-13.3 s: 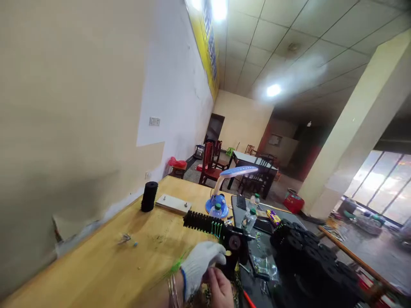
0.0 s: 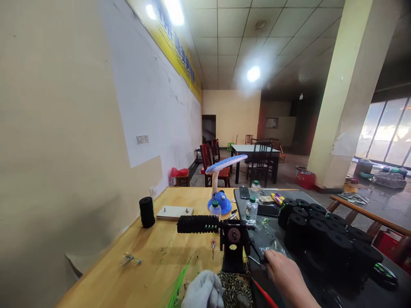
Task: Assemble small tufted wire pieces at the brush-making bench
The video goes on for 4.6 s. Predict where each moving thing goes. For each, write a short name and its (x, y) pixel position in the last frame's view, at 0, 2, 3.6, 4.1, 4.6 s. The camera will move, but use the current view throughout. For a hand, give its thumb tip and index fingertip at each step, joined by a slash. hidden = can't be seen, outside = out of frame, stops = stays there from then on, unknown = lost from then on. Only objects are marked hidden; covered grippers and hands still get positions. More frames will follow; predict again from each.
left hand: (212, 268)/(219, 286) (215, 266)/(216, 262) (228, 223)/(216, 224) unknown
right hand: (272, 260)/(266, 262) (211, 231)/(210, 239) (212, 235)/(208, 243) (212, 236)/(208, 243) (197, 272)/(200, 283)

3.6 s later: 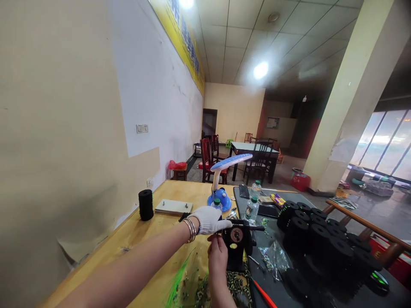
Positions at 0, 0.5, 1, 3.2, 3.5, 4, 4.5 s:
black ribbed cylindrical roller: (203, 226) (205, 226) (208, 225) (196, 221) stops
right hand: (214, 233)/(209, 240) (214, 233)/(209, 241) (198, 269)/(201, 280) (186, 227)/(186, 209) (185, 228)/(186, 209) (187, 229)/(186, 209) (183, 232)/(185, 209)

